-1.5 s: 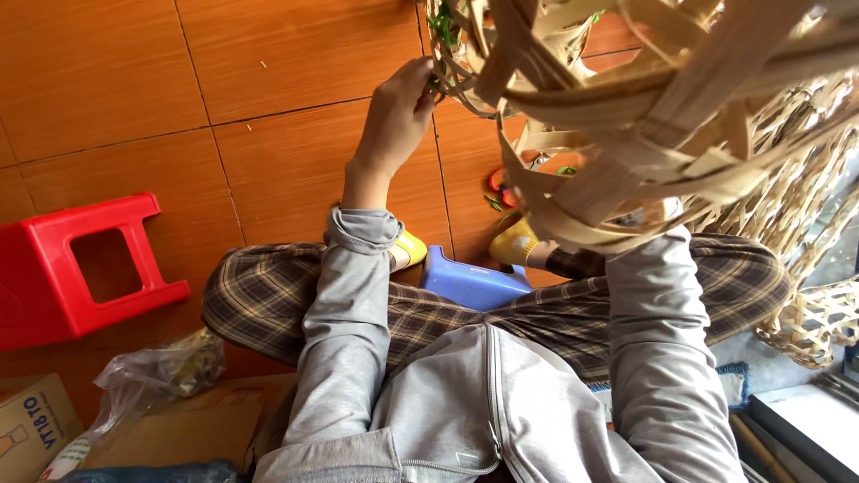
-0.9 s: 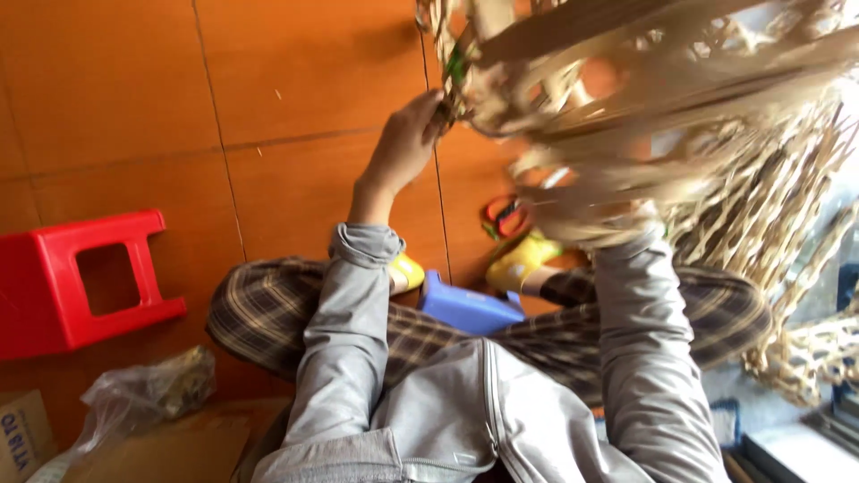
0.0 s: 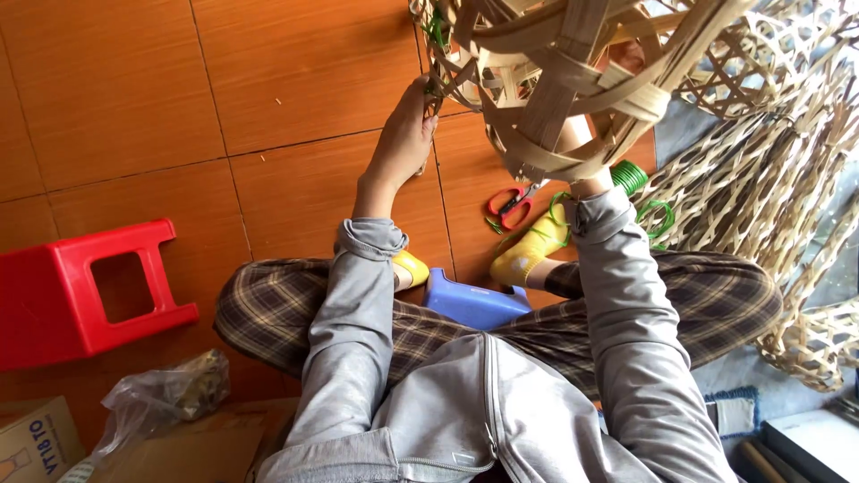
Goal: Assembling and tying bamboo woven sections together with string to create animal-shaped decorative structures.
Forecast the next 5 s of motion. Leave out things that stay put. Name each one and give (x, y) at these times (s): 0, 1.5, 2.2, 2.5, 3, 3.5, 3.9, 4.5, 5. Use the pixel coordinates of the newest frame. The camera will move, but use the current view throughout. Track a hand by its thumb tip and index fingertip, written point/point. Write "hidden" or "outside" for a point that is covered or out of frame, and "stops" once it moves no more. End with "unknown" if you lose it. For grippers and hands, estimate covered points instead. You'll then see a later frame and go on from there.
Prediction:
woven bamboo animal figure: (537, 60) (414, 26) (416, 21) (406, 11) stops
length of green string: hidden (525, 106) (494, 148) (503, 150) (520, 149) (535, 152) (496, 181) (484, 130) (472, 117)
left hand: (434, 114)/(428, 72) (471, 131)/(468, 117) (480, 101)/(462, 93) (471, 102)/(455, 93) (455, 150)/(462, 146) (407, 144)/(409, 138) (480, 166)/(481, 163) (460, 114)/(439, 89) (459, 111)/(446, 97)
right hand: (525, 130)/(528, 122) (495, 149)/(494, 141) (464, 167)/(465, 164) (488, 173)/(490, 175) (579, 157)/(578, 162) (679, 157)/(673, 166) (498, 186)/(507, 159) (496, 136)/(503, 137) (475, 125)/(484, 130)

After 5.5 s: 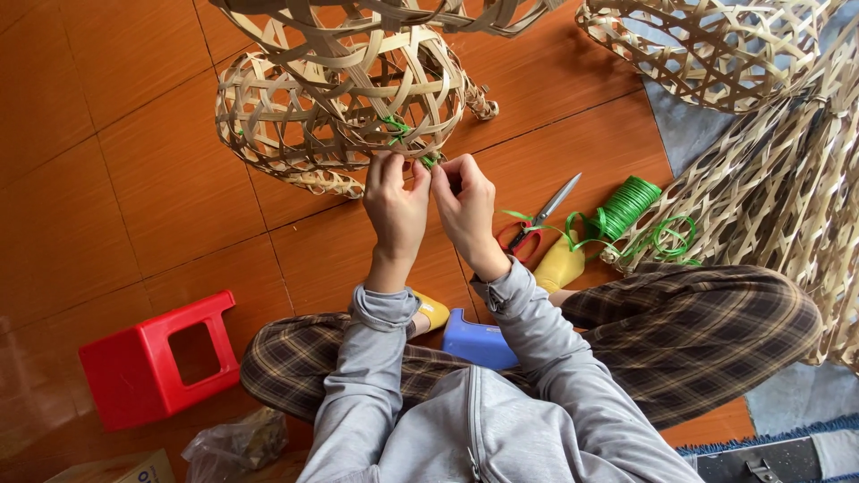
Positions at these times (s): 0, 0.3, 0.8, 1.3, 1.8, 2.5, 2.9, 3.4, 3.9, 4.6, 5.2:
woven bamboo animal figure: (356, 94) (360, 95) (361, 102) (373, 105) (381, 104) (380, 125) (382, 152) (406, 170) (407, 178) (405, 175) (416, 172)
length of green string: (431, 162) (430, 159) (433, 155) (447, 155) (450, 155) (449, 228) (464, 233) (464, 220) (469, 220) (474, 206) (681, 280)
left hand: (417, 162)/(405, 151) (420, 161)/(410, 149) (413, 157)/(416, 143) (420, 155)/(424, 142) (441, 183)/(438, 179) (454, 178)/(444, 175) (458, 175)/(447, 176) (444, 179)/(442, 178) (464, 191)/(465, 204) (468, 188)/(465, 184) (482, 192)/(483, 181)
right hand: (435, 167)/(444, 173) (434, 160)/(439, 164) (447, 164)/(444, 151) (450, 158)/(467, 155) (457, 153)/(459, 154) (460, 170)/(452, 161) (456, 188)/(444, 172) (485, 186)/(478, 171) (486, 176)/(486, 180) (477, 219)/(474, 209) (501, 180)/(471, 150)

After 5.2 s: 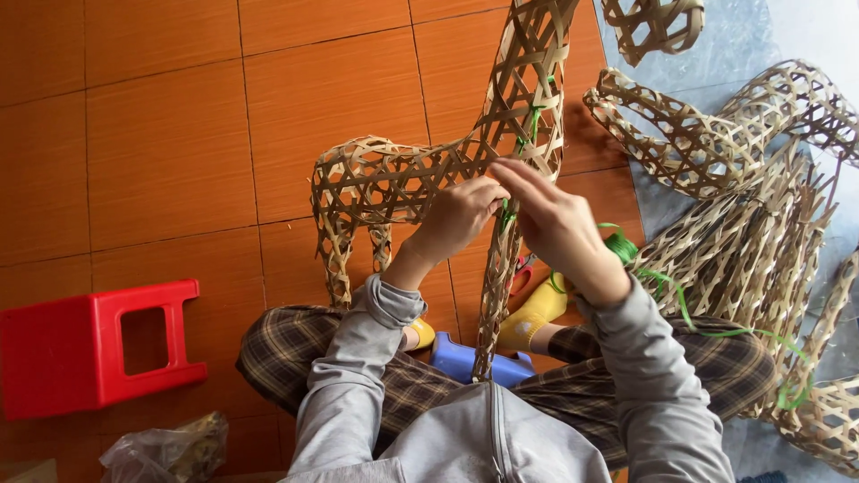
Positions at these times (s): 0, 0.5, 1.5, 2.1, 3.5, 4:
woven bamboo animal figure: (450, 172) (444, 175) (452, 172) (453, 167) (449, 124) (431, 119)
red-handled scissors: (522, 266) (522, 266) (522, 266) (522, 266) (538, 265) (588, 258)
length of green string: (671, 288) (629, 273) (681, 265) (682, 241) (487, 248) (496, 263)
left hand: (501, 202)/(504, 193) (494, 188)/(493, 166) (485, 197)/(484, 193) (506, 211)/(492, 217) (464, 233)/(456, 205) (435, 203)/(427, 227)
right hand: (534, 185)/(518, 153) (503, 207)/(499, 192) (500, 194)/(497, 192) (513, 174)/(527, 181) (520, 264)/(528, 267) (565, 254)/(577, 245)

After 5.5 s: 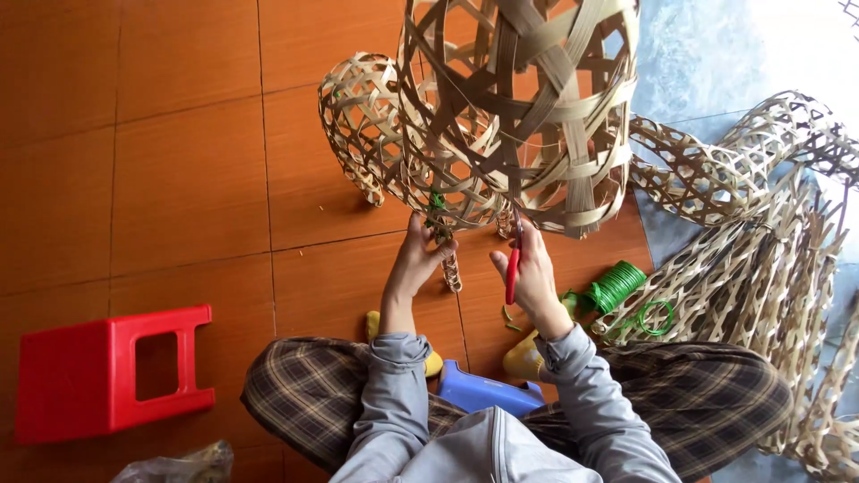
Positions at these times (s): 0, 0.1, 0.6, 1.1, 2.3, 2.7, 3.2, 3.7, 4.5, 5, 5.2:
woven bamboo animal figure: (443, 141) (443, 139) (470, 147) (493, 163) (491, 163) (480, 147) (407, 135) (355, 169) (341, 177) (314, 191) (310, 191)
red-handled scissors: (514, 252) (514, 249) hidden hidden hidden (564, 205) (557, 233) (557, 233) (542, 222) (489, 284) (478, 277)
left hand: (457, 247)/(432, 209) (451, 239)/(433, 210) (428, 209)/(423, 188) (445, 205)/(433, 182) (436, 203)/(424, 186) (429, 225)/(420, 197) (429, 169)/(428, 164) (435, 190)/(430, 168) (463, 214)/(484, 185) (445, 233)/(438, 189) (445, 233)/(430, 187)
right hand: (491, 254)/(518, 221) (492, 249)/(515, 223) (546, 245)/(553, 239) (525, 230)/(526, 223) (520, 213)/(518, 206) (509, 238)/(506, 221) (481, 297)/(498, 260) (526, 239)/(518, 242) (532, 227)/(523, 225) (507, 299)/(471, 298) (506, 291)/(456, 288)

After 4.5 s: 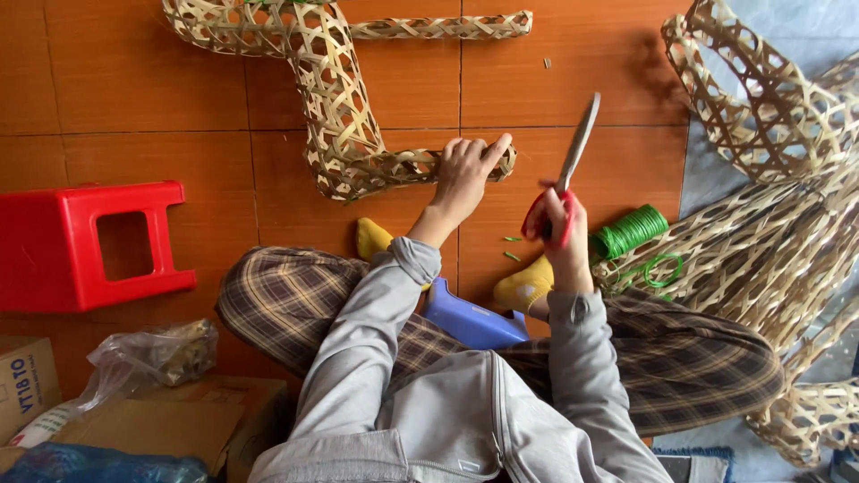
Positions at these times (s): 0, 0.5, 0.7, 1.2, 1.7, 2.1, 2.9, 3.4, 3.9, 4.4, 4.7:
woven bamboo animal figure: (336, 94) (300, 112) (295, 113) (314, 114) (347, 122) (372, 136) stops
red-handled scissors: (564, 185) (496, 255) (486, 244) (511, 211) (532, 228) (559, 238) (544, 219) (555, 224) (510, 212) (475, 203) (475, 201)
left hand: (475, 160)/(506, 131) (453, 189)/(456, 137) (454, 191)/(447, 135) (470, 193)/(477, 141) (508, 190)/(521, 166) (519, 220)/(540, 169) (458, 210)/(428, 218) (433, 204)/(430, 208) (428, 200)/(425, 199) (432, 199)/(431, 201) (435, 196)/(431, 196)
right hand: (553, 191)/(541, 186) (515, 283)/(472, 268) (515, 272)/(457, 255) (542, 218)/(492, 226) (513, 236)/(507, 236) (539, 231)/(534, 239) (519, 240)/(538, 226) (538, 225)/(547, 220) (506, 238)/(516, 202) (476, 208)/(471, 192) (471, 217)/(471, 191)

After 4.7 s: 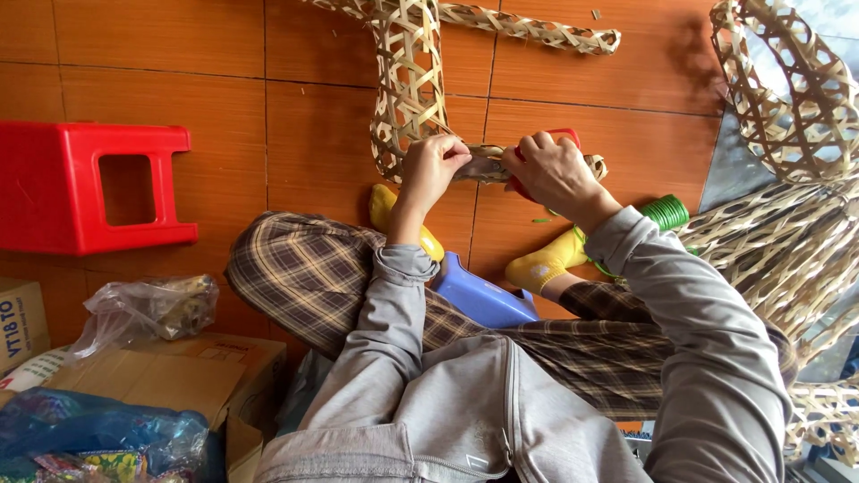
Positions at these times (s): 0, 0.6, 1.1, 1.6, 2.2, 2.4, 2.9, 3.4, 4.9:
woven bamboo animal figure: (408, 74) (413, 69) (425, 67) (454, 74) (437, 72) (445, 99) (427, 117) (428, 123) (435, 130)
red-handled scissors: (507, 164) (505, 162) (524, 165) (591, 201) (659, 184) (666, 197) stops
left hand: (469, 155)/(465, 154) (462, 142)/(459, 142) (448, 138)/(445, 138) (489, 202)/(490, 191) (491, 172)/(533, 138) (474, 205)/(528, 154) (465, 230)/(507, 209) (466, 239)/(471, 232) (478, 271)/(495, 263)
right hand: (508, 183)/(512, 152) (508, 176)/(516, 148) (528, 188)/(526, 150) (614, 211)/(606, 187) (662, 193)/(685, 163) (593, 249)/(615, 184) (559, 329)/(571, 260) (553, 355)/(567, 312) (563, 381)/(582, 363)

